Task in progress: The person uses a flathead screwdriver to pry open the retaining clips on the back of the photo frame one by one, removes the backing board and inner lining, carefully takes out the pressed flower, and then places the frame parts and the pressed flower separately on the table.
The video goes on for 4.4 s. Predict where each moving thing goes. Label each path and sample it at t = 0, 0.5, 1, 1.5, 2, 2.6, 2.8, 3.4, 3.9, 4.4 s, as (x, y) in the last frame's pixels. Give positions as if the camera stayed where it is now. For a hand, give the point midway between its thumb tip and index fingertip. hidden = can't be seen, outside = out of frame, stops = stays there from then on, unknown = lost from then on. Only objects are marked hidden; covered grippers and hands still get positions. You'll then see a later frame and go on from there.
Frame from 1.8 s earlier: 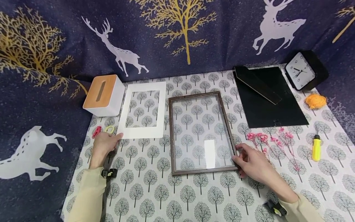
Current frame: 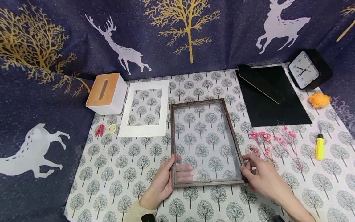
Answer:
brown wooden photo frame: (204, 141) (204, 142) (204, 143) (202, 143) (200, 144) (200, 153) (199, 157) stops
clear plastic sheet: (204, 141) (204, 142) (205, 142) (212, 140) (224, 124) (227, 92) (222, 92) (215, 97) (210, 96) (207, 93)
left hand: (176, 157) (175, 158) (177, 159) (176, 158) (171, 158) (171, 170) (172, 172) (171, 178) stops
right hand: (240, 164) (243, 174) (236, 178) (246, 170) (262, 154) (272, 112) (265, 101) (251, 82) (243, 74) (236, 68)

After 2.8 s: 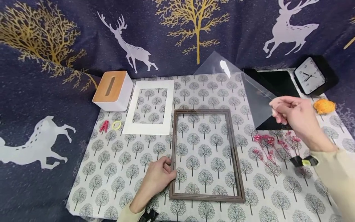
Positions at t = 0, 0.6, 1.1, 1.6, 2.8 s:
clear plastic sheet: (228, 94) (220, 98) (215, 97) (212, 95) hidden
left hand: (175, 170) (174, 177) stops
right hand: (271, 104) (257, 86) (249, 77) (242, 70) unknown

